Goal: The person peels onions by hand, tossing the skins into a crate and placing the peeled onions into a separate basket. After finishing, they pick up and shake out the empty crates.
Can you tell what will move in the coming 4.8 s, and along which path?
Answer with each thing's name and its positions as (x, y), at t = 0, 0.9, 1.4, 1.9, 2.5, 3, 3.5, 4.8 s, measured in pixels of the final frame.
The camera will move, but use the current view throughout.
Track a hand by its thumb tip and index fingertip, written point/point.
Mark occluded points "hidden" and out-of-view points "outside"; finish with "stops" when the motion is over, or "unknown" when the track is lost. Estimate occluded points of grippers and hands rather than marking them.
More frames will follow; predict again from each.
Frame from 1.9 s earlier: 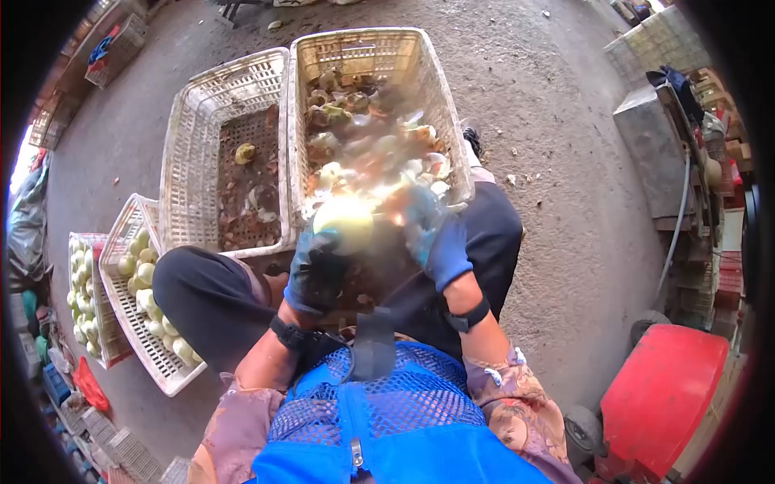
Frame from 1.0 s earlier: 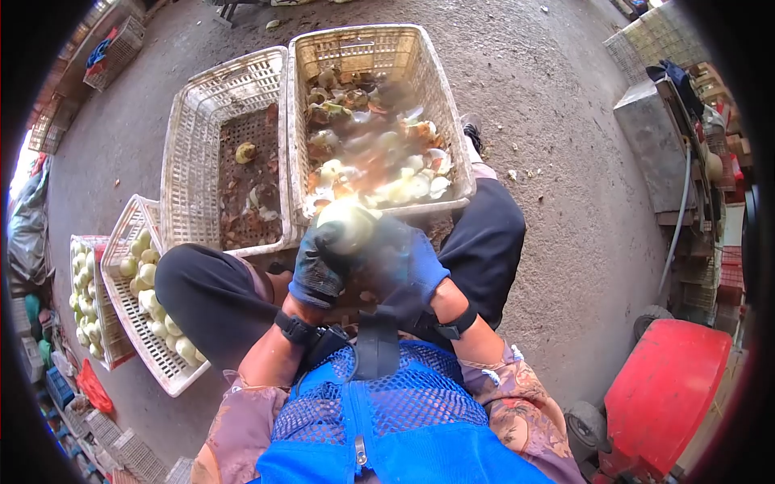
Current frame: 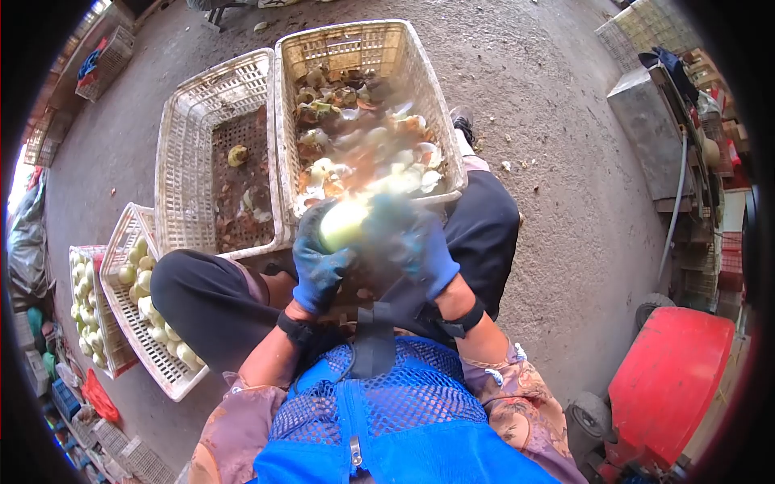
large pale peeled onion: (346, 223) (332, 213) (341, 230) (345, 229) (345, 235) (353, 233) stops
small paring knife: hidden hidden hidden hidden (390, 213) (409, 202) hidden (393, 248)
left hand: (359, 249)/(334, 203) (340, 234)/(336, 212) (353, 247)/(351, 219) (320, 225)/(340, 214) (323, 241)/(345, 208) (377, 261)/(331, 194) (375, 265)/(352, 222) (377, 261)/(350, 217)
right hand: (381, 214)/(381, 214) (390, 230)/(383, 208) (376, 234)/(371, 223) (392, 226)/(383, 209) (384, 219)/(381, 205) (379, 233)/(373, 197) (381, 245)/(375, 214) (403, 253)/(399, 236)

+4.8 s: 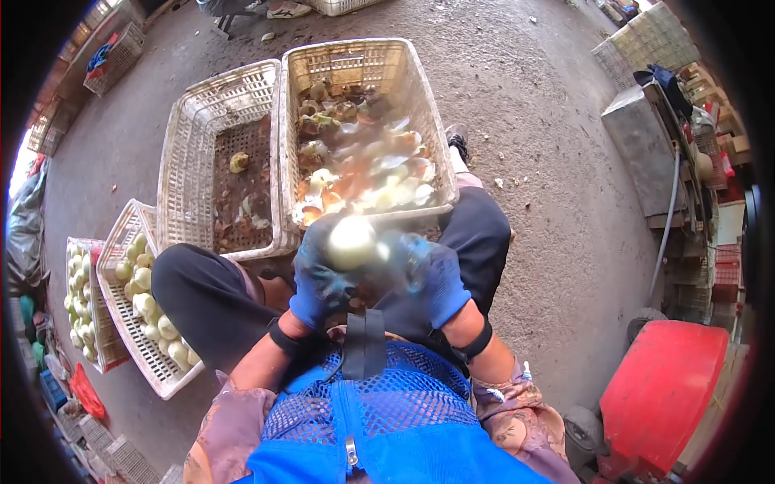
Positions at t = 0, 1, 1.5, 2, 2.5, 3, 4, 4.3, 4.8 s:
large pale peeled onion: (351, 242) (169, 245) hidden hidden hidden hidden hidden hidden hidden
small yellowish onion: (239, 162) (239, 162) (239, 162) (239, 162) (239, 158) (261, 138) (307, 233) (310, 237) (305, 221)
small paring knife: (385, 252) (343, 244) (466, 221) (489, 207) (488, 202) (398, 193) (345, 249) (348, 252) (365, 227)
left hand: (370, 265)/(346, 222) (177, 262)/(180, 240) (101, 294)/(104, 277) (225, 162)/(218, 156) (244, 158)/(238, 154) (252, 148)/(266, 127) (319, 254)/(310, 209) (316, 246)/(319, 218) (301, 226)/(315, 204)
right hand: (395, 257)/(391, 241) (312, 260)/(319, 213) (454, 215)/(447, 204) (471, 208)/(469, 204) (468, 204)/(480, 198) (394, 207)/(391, 191) (356, 263)/(353, 246) (364, 263)/(353, 233) (345, 246)/(337, 229)

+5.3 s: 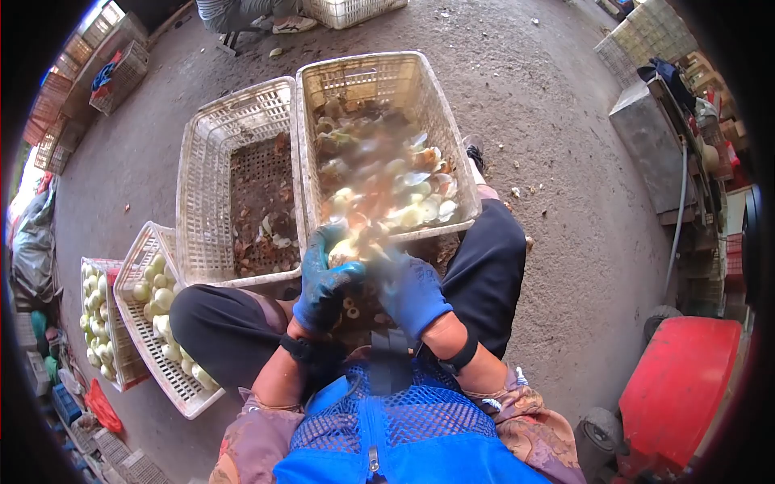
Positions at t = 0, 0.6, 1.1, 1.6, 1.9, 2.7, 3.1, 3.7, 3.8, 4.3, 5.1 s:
reddish-brown onion: hidden hidden hidden hidden (269, 187) (356, 280) (357, 270) (350, 274) (351, 274) (348, 267) (348, 256)
small paring knife: (380, 252) (431, 246) (524, 230) (524, 214) (517, 211) (449, 254) (405, 279) (398, 291) (399, 290) (385, 291) (382, 266)
left hand: (359, 268)/(347, 228) (333, 244)/(334, 224) (235, 170)/(240, 165) (290, 220)/(280, 212) (263, 186)/(271, 184) (362, 307)/(355, 250) (368, 296)/(353, 243) (357, 297)/(362, 260) (357, 297)/(363, 261) (352, 275)/(355, 252) (345, 256)/(351, 240)
right hand: (384, 274)/(383, 261) (419, 264)/(415, 251) (511, 242)/(511, 225) (513, 226)/(514, 215) (508, 224)/(506, 214) (390, 260)/(384, 242) (391, 285)/(386, 258) (411, 289)/(392, 268) (410, 290)/(391, 268) (394, 306)/(387, 268) (374, 280)/(368, 258)

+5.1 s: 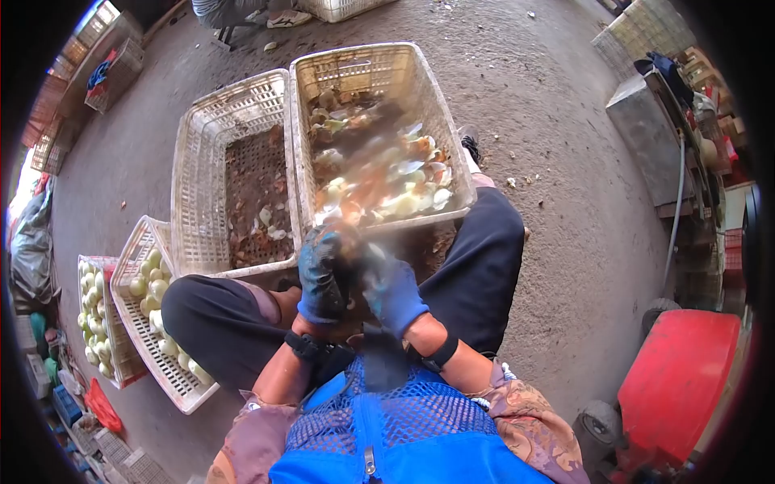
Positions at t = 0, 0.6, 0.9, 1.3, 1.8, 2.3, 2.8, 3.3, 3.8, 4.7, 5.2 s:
reddish-brown onion: (340, 242) (347, 243) (353, 243) (351, 233) (369, 234) (344, 242) (341, 241) (345, 241) (348, 240) (350, 238) (355, 234)
left hand: (337, 242)/(344, 227) (318, 240)/(352, 233) (347, 255)/(348, 227) (324, 225)/(348, 218) (346, 229)/(362, 205) (326, 227)/(348, 225) (313, 217)/(342, 228) (321, 222)/(343, 233) (334, 217)/(353, 229) (331, 221)/(345, 236) (341, 230)/(353, 220)
right hand: (367, 267)/(361, 245) (381, 270)/(378, 253) (389, 247)/(390, 231) (379, 253)/(380, 217) (379, 237)/(364, 205) (375, 259)/(374, 248) (371, 276)/(377, 263) (378, 270)/(380, 260) (378, 256)/(378, 245) (379, 264)/(382, 250) (372, 254)/(375, 247)

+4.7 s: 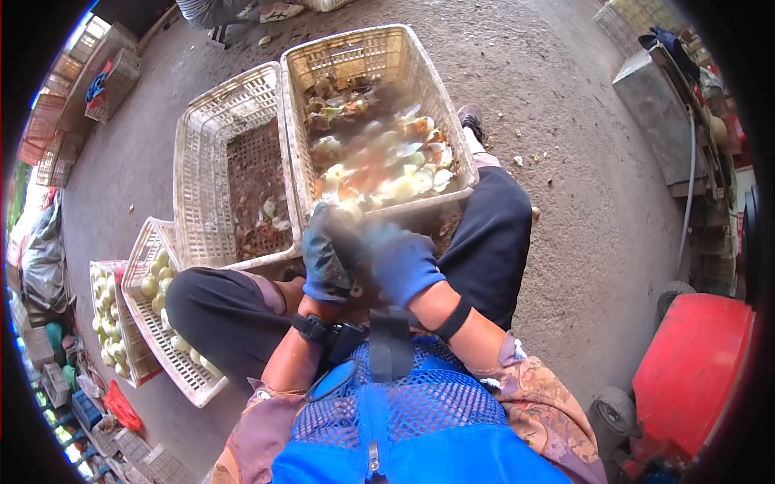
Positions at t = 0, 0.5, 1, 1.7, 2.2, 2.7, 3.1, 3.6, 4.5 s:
small paring knife: hidden hidden hidden hidden (392, 244) (382, 241) (381, 246) (375, 239) hidden
left hand: (322, 209)/(337, 224) (334, 218)/(348, 207) (351, 222)/(348, 203) (356, 242)/(339, 204) (362, 242)/(345, 215) (360, 246)/(345, 218) (364, 237)/(347, 212) (360, 235)/(345, 215) (356, 222)/(343, 208)
right hand: (376, 250)/(379, 236) (369, 240)/(372, 233) (396, 211)/(396, 204) (392, 226)/(381, 210) (377, 248)/(377, 254) (386, 264)/(388, 262) (389, 257)/(395, 254) (391, 254)/(393, 244) (381, 239)/(373, 216)

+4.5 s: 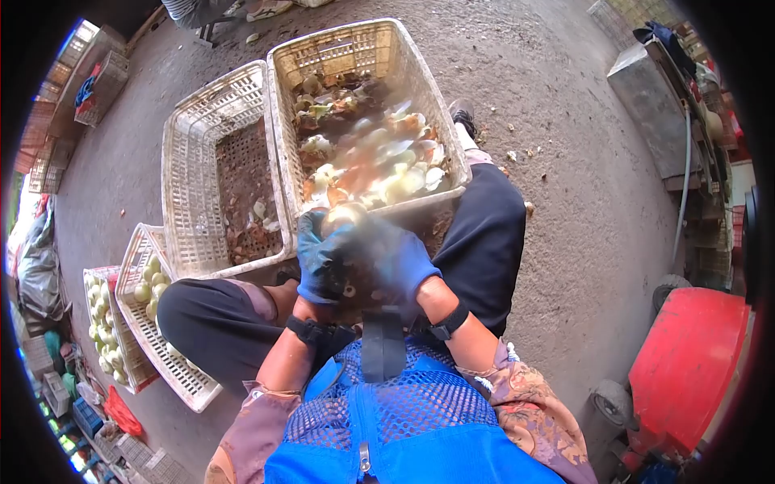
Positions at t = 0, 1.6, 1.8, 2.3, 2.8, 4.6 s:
reddish-brown onion: (344, 223) (355, 216) (353, 215) (350, 203) (325, 186) hidden
small paring knife: hidden hidden hidden hidden (419, 202) (550, 200)
left hand: (345, 226)/(332, 212) (369, 244)/(360, 207) (367, 242)/(357, 206) (363, 219)/(361, 194) (321, 197)/(327, 180) (118, 175)/(130, 161)
right hand: (372, 241)/(364, 218) (368, 221)/(356, 210) (364, 219)/(357, 205) (371, 198)/(373, 186) (391, 178)/(384, 167) (529, 197)/(528, 181)

